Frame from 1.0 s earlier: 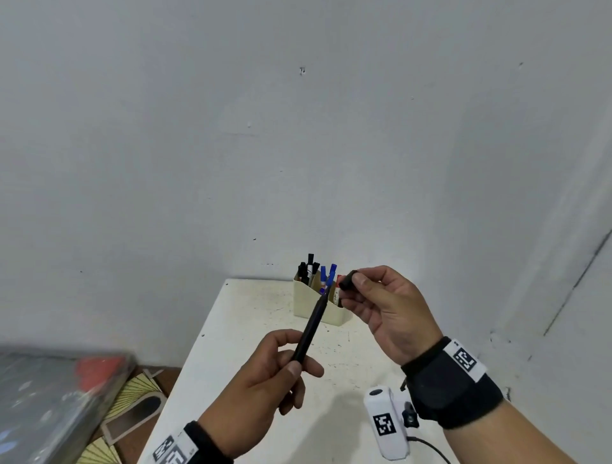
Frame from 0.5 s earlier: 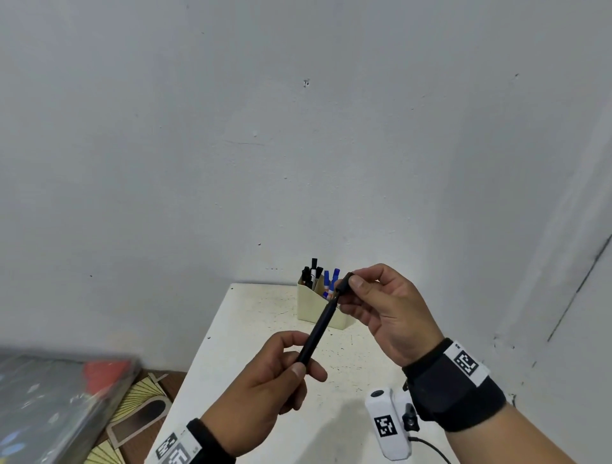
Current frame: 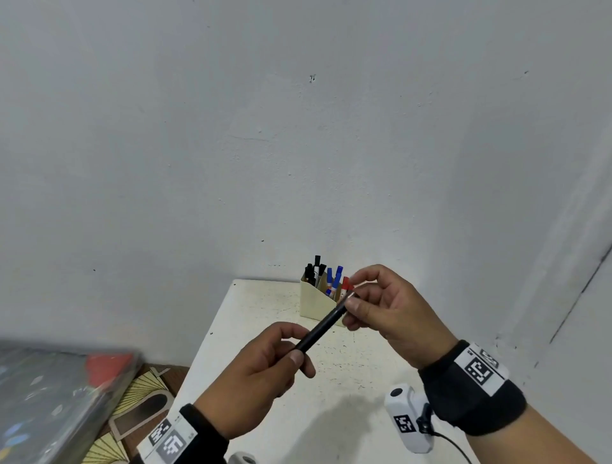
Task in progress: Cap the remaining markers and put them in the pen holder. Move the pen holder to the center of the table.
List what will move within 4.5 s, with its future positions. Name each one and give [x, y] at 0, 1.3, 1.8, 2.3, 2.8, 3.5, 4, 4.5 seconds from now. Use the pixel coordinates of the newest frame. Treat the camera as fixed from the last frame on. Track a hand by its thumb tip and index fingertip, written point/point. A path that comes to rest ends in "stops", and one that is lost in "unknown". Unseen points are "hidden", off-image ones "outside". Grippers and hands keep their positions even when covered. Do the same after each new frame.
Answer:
black marker: [322, 327] [343, 276] [319, 259] hidden hidden hidden hidden hidden
black marker cap: [349, 298] [368, 257] [326, 241] hidden hidden hidden hidden hidden
cream pen holder: [323, 302] [323, 302] [323, 302] [323, 302] [323, 302] [327, 295] [331, 292] [330, 288]
left hand: [298, 354]/[311, 338] [274, 378]/[277, 388] [270, 397]/[261, 411] [289, 351]/[290, 361] [314, 302]/[305, 295] [324, 300]/[312, 285] [324, 306]/[326, 286] [317, 298]/[325, 287]
right hand: [350, 305]/[349, 288] [355, 258]/[370, 251] [319, 246]/[326, 237] [319, 271]/[317, 271] [365, 300]/[360, 294] [344, 308]/[348, 294] [339, 306]/[347, 302] [337, 301]/[343, 299]

